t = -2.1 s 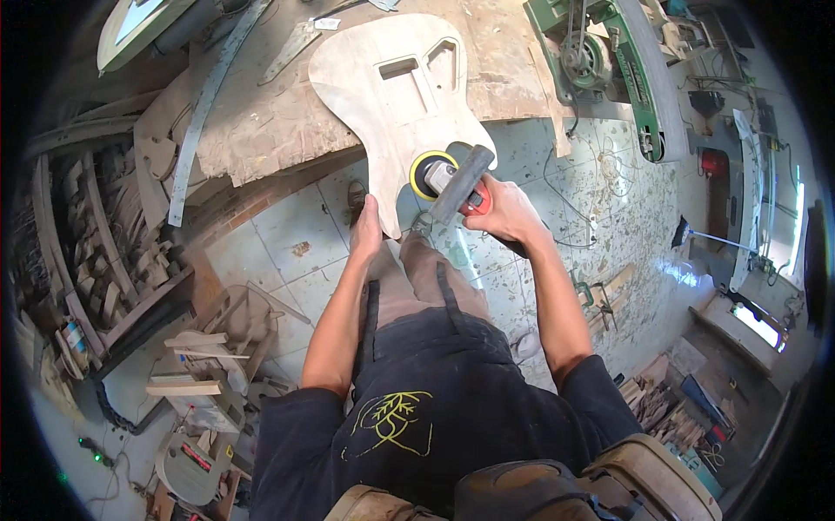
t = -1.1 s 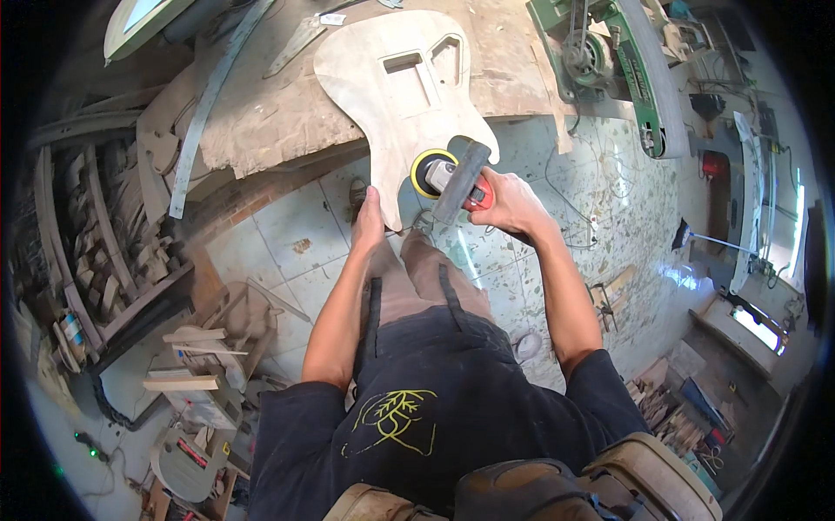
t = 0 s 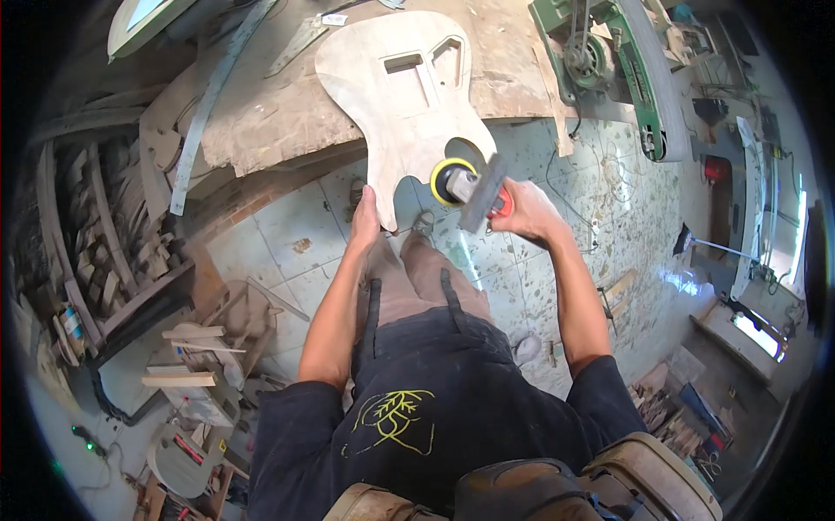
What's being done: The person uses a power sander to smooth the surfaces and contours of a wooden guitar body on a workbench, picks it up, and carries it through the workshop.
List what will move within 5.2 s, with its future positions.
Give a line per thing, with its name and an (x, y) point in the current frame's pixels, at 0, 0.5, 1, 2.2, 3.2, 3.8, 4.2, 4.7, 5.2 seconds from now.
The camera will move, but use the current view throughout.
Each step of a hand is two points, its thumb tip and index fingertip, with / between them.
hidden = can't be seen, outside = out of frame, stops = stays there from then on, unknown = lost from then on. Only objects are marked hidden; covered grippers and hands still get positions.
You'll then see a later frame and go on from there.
red power sander with yellow pad: (481, 194) (462, 189) (458, 188) (458, 198) (454, 201) (453, 201) (457, 197) stops
left hand: (365, 184)/(388, 194) (363, 186)/(379, 191) (364, 186)/(377, 191) (365, 185)/(372, 187) (369, 184)/(387, 192) (368, 183)/(380, 188) stops
right hand: (495, 223)/(502, 196) (476, 218)/(484, 192) (469, 219)/(479, 193) (465, 227)/(474, 196) (463, 232)/(471, 201) (459, 232)/(469, 202) (462, 228)/(474, 199) stops

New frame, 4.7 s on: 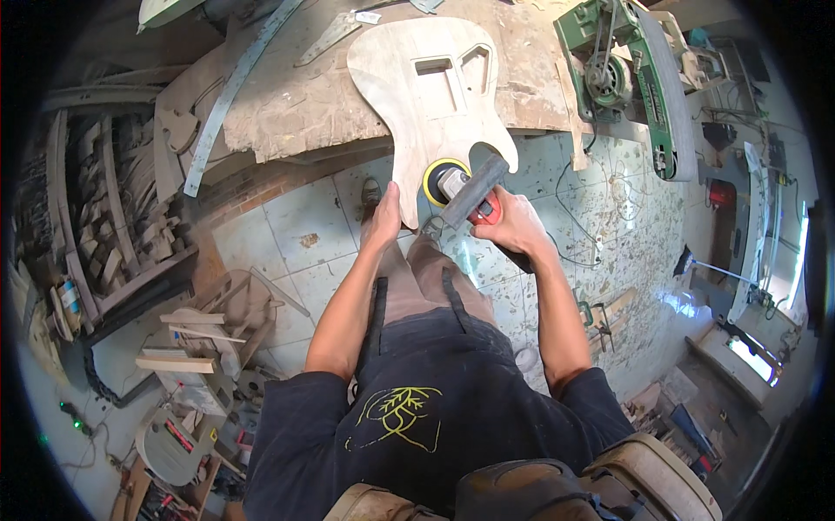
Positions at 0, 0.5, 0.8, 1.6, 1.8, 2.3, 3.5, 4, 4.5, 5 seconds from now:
red power sander with yellow pad: (475, 198) (479, 195) (483, 200) (490, 200) (481, 194) (482, 188) (485, 190) (487, 195) (489, 183) (492, 190)
right hand: (478, 229)/(491, 203) (480, 226)/(494, 200) (484, 228)/(499, 206) (492, 228)/(505, 203) (488, 226)/(500, 201) (488, 218)/(501, 194) (491, 220)/(501, 193) (494, 224)/(504, 198) (496, 213)/(504, 187) (498, 220)/(507, 195)

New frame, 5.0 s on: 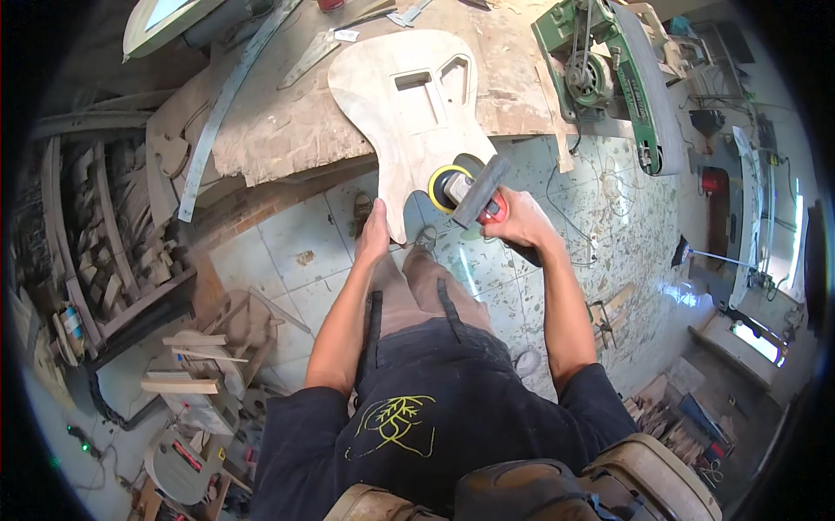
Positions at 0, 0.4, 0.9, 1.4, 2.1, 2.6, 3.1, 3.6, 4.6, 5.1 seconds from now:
pale wooden guitar body: (412, 119) (410, 117) (413, 105) (408, 68) (411, 110) (415, 117) stops
red power sander with yellow pad: (479, 199) (479, 192) (521, 257) (534, 255) (497, 236) (476, 215) (469, 205) (476, 216) (465, 200) (484, 228)
left hand: (375, 200)/(381, 203) (371, 197)/(385, 201) (362, 173)/(384, 189) (317, 78)/(339, 94) (377, 185)/(395, 200) (392, 193)/(402, 206) stops
right hand: (486, 229)/(495, 203) (488, 226)/(496, 198) (512, 285)/(518, 264) (520, 275)/(533, 257) (488, 260)/(505, 242) (470, 243)/(487, 219) (465, 235)/(481, 211) (472, 246)/(486, 220) (461, 233)/(476, 206) (478, 253)/(494, 226)

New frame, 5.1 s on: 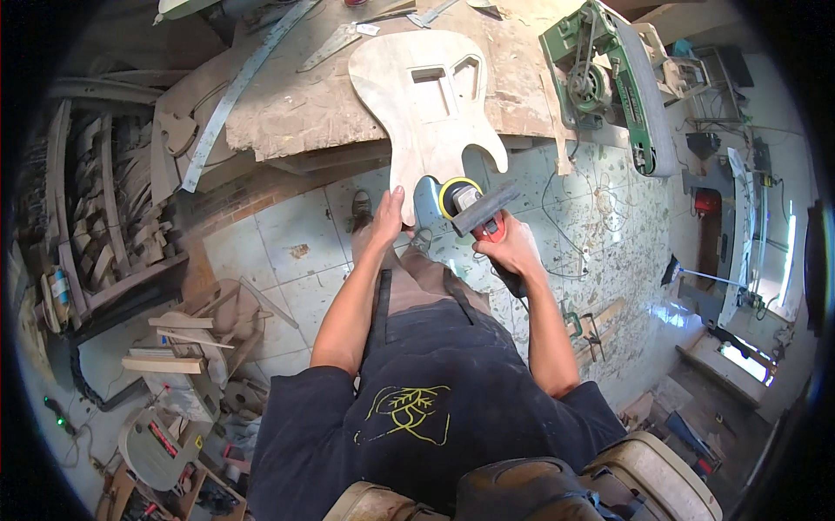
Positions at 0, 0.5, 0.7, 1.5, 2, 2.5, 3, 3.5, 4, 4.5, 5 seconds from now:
pale wooden guitar body: (425, 112) (426, 112) (423, 113) (424, 112) (425, 102) (435, 57) (433, 90) (423, 112) stops
red power sander with yellow pad: (484, 220) (483, 211) (486, 230) (488, 199) (512, 250) (524, 243) (521, 236) (495, 205) (495, 207) (485, 193) (482, 189)
left hand: (398, 184)/(406, 200) (396, 183)/(405, 201) (395, 185)/(404, 202) (394, 183)/(401, 200) (380, 166)/(400, 188) (350, 50)/(375, 73) (374, 138)/(398, 161) (395, 193)/(404, 203) stops
right hand: (477, 243)/(493, 219) (477, 236)/(491, 216) (482, 250)/(495, 227) (485, 226)/(499, 208) (503, 276)/(511, 253) (510, 262)/(521, 249) (507, 260)/(520, 245) (489, 229)/(503, 210) (488, 230)/(503, 209) (480, 219)/(495, 199) (478, 215)/(493, 195)

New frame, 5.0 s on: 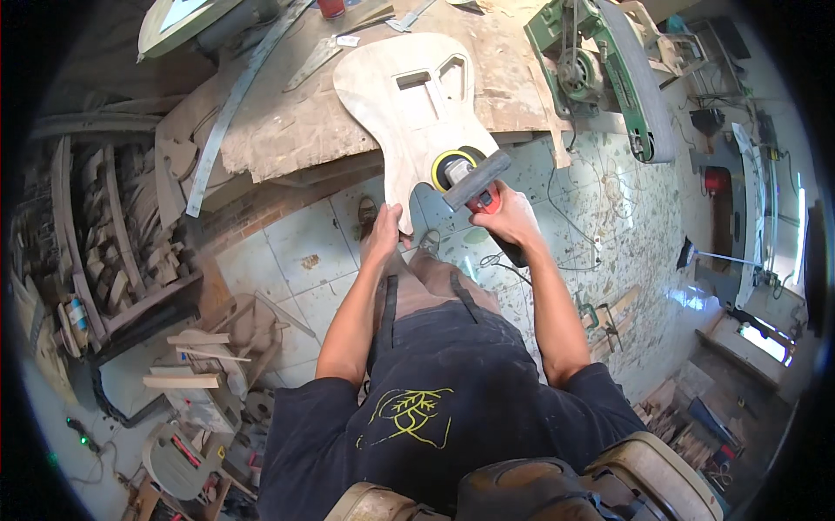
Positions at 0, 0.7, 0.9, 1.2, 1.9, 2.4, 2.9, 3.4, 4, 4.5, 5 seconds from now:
pale wooden guitar body: (415, 117) (416, 117) (417, 117) (416, 116) (411, 91) (405, 58) (398, 52) (397, 56) (409, 113) (412, 117) (415, 117)
red power sander with yellow pad: (478, 190) (464, 196) (464, 196) (463, 196) (549, 250) (552, 243) (546, 244) (540, 242) (487, 219) (482, 211) (477, 193)
left hand: (396, 204)/(403, 213) (398, 203)/(403, 211) (398, 203)/(404, 208) (397, 203)/(403, 209) (339, 147)/(371, 161) (307, 62)/(339, 85) (293, 44)/(328, 68) (297, 54)/(326, 77) (390, 197)/(397, 209) (395, 203)/(400, 214) (398, 203)/(402, 215)

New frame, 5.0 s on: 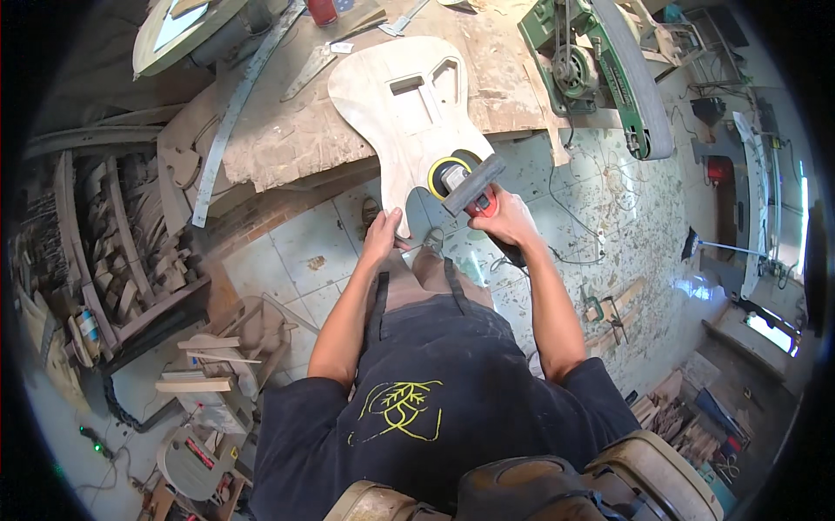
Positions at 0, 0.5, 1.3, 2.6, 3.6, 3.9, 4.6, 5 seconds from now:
pale wooden guitar body: (410, 121) (407, 121) (406, 121) (407, 121) (399, 106) (395, 118) (401, 113) (401, 115)
red power sander with yellow pad: (474, 194) (470, 191) (476, 182) (478, 183) (455, 176) (455, 208) (470, 217) (467, 221)
left hand: (397, 207)/(402, 218) (398, 206)/(402, 219) (397, 208)/(401, 215) (396, 209)/(401, 215) (392, 205)/(400, 209) (369, 199)/(382, 212) (374, 211)/(370, 220) (374, 210)/(372, 220)
right hand: (474, 223)/(488, 200) (474, 220)/(484, 194) (479, 212)/(490, 188) (479, 213)/(491, 188) (466, 214)/(477, 199) (455, 241)/(468, 217) (465, 253)/(480, 230) (464, 256)/(479, 232)

